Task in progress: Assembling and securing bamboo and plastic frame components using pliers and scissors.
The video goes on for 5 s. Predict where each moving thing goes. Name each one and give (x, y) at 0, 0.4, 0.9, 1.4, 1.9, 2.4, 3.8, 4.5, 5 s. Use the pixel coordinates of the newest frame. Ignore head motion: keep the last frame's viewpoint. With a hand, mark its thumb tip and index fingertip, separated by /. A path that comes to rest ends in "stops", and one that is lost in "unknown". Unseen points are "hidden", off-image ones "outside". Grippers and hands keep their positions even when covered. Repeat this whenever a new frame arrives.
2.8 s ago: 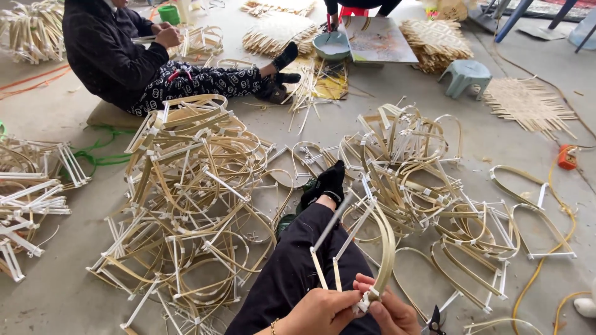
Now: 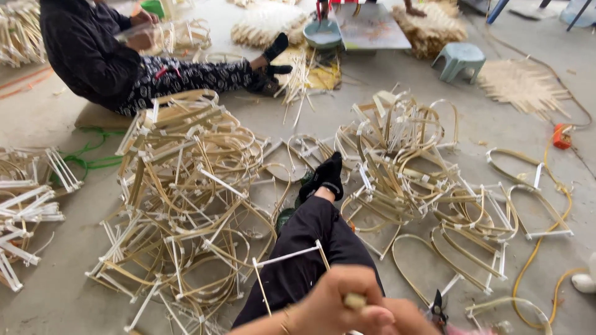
U-shaped bamboo frame with white crossbar: (291, 284) (291, 284) (292, 283) (359, 215) outside hidden hidden hidden hidden
U-shaped bamboo frame with white crossbar: (354, 305) (388, 231) (292, 260) (392, 205) outside hidden hidden hidden hidden
double bamboo U-frame with twin white crossbars: hidden hidden hidden hidden hidden hidden (350, 214) (307, 273) (301, 258)
left hand: (381, 320)/(371, 309) (224, 236)/(221, 232) (273, 249)/(269, 253) (295, 226)/(291, 215) (261, 239)/(256, 225) (283, 254)/(273, 227) (282, 257)/(275, 235) (267, 272)/(271, 271) (265, 267)/(267, 268)
right hand: (388, 325)/(376, 314) (394, 301)/(384, 287) outside/(291, 319) (350, 267)/(352, 263) outside (349, 278)/(353, 266) (354, 231)/(362, 231) (388, 288)/(375, 290) (379, 286)/(361, 291)

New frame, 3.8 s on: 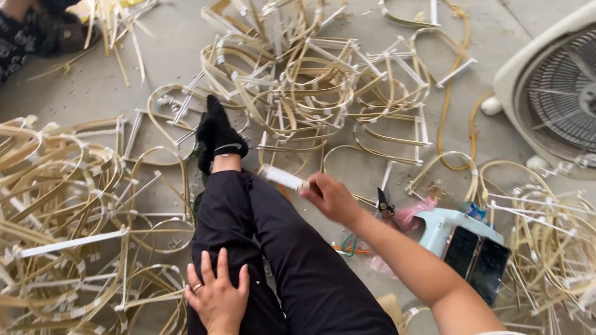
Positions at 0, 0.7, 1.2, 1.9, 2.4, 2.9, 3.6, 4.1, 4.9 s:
double bamboo U-frame with twin white crossbars: (287, 180) (278, 288) (262, 286) (267, 296) (262, 297) (263, 297) (261, 298) (243, 291) (250, 293)
left hand: (243, 267)/(220, 251) (238, 295)/(241, 284) (233, 289)/(235, 280) (217, 264)/(208, 254) (212, 267)/(206, 258) (216, 267)/(209, 258) (215, 267)/(209, 258) (216, 267)/(214, 265) (223, 266)/(221, 260)
right hand: (301, 198)/(310, 189) (367, 273)/(355, 277) (361, 305)/(345, 317) (347, 310)/(337, 324) (345, 310)/(334, 327) (344, 310)/(334, 327) (342, 311)/(330, 327) (432, 238)/(438, 227) (353, 266)/(345, 265)

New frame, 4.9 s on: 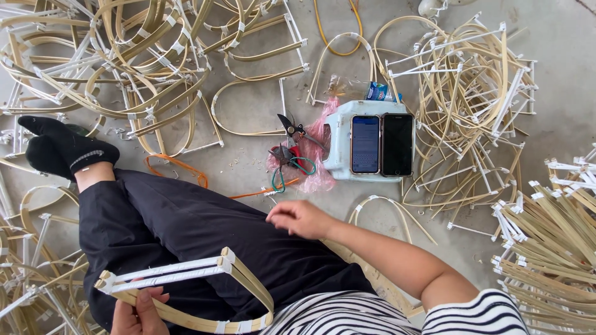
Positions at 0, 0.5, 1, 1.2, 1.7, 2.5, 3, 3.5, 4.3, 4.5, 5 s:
right hand: (276, 218)/(271, 219) (253, 272)/(256, 274) (254, 273)/(256, 277) (254, 272)/(255, 277) (253, 270)/(253, 277) (252, 270)/(254, 275) (250, 270)/(253, 275) (251, 269)/(253, 274) (250, 267)/(254, 273) stops

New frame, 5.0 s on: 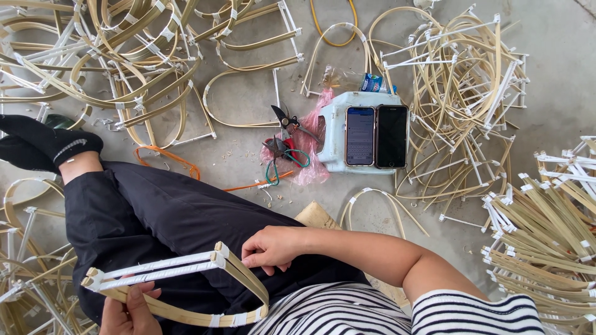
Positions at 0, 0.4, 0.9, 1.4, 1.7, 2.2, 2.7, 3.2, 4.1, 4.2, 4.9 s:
left hand: (130, 285)/(130, 279) (132, 284)/(135, 284) (133, 283)/(133, 279) (137, 280)/(146, 283) (136, 281)/(140, 278) (134, 284)/(134, 279) (133, 285)/(133, 279) (132, 286)/(138, 287) (128, 288)/(130, 283) stops
right hand: (244, 265)/(250, 268) (255, 254)/(257, 257) (251, 253)/(257, 255) (250, 263)/(248, 267) (264, 240)/(265, 238) (269, 233)/(266, 233) (345, 192)/(351, 169) (347, 189)/(355, 165) (354, 170)/(358, 156) stops

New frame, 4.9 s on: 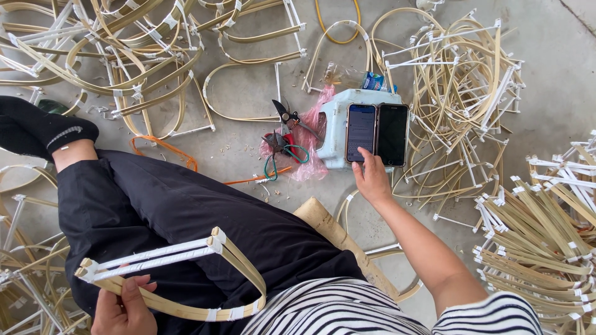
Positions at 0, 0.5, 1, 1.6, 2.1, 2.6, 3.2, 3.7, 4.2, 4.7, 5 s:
left hand: (126, 277)/(125, 270) (128, 276)/(137, 279) (127, 277)/(138, 281) (127, 277)/(135, 280) (125, 279)/(135, 283) (123, 279)/(132, 284) (124, 279)/(133, 282) stops
right hand: (354, 164)/(360, 148) (356, 160)/(360, 144) (354, 161)/(356, 144) (358, 164)/(356, 153) (369, 161)/(367, 155) (365, 160)/(363, 152) (369, 158)/(367, 151) (369, 159)/(367, 152) (370, 158)/(368, 150) (353, 161)/(351, 149) (354, 160)/(352, 147)

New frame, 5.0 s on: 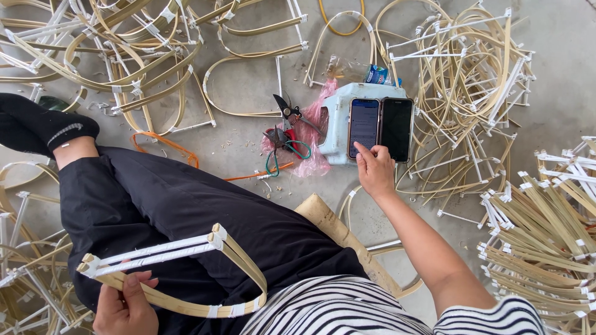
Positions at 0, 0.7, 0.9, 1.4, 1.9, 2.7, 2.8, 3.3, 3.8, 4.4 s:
double bamboo U-frame with twin white crossbars: (176, 274) (176, 274) (174, 274) (177, 275) (176, 275) (174, 276) (174, 275) (175, 275) (178, 261) (200, 250)
left hand: (128, 272)/(137, 274) (128, 271)/(137, 275) (128, 272)/(139, 276) (130, 271)/(138, 274) (130, 272)/(138, 275) (127, 273)/(136, 276) (128, 273)/(137, 275) (128, 274)/(134, 273) (131, 268)/(130, 255) (143, 270)/(138, 258)
right hand: (358, 157)/(356, 144) (368, 161)/(366, 151) (369, 159)/(367, 149) (371, 154)/(370, 143) (362, 155)/(359, 143) (363, 154)/(361, 144) (364, 154)/(361, 144) (385, 141)/(384, 130) (295, 196)/(281, 192) (231, 234)/(216, 218)

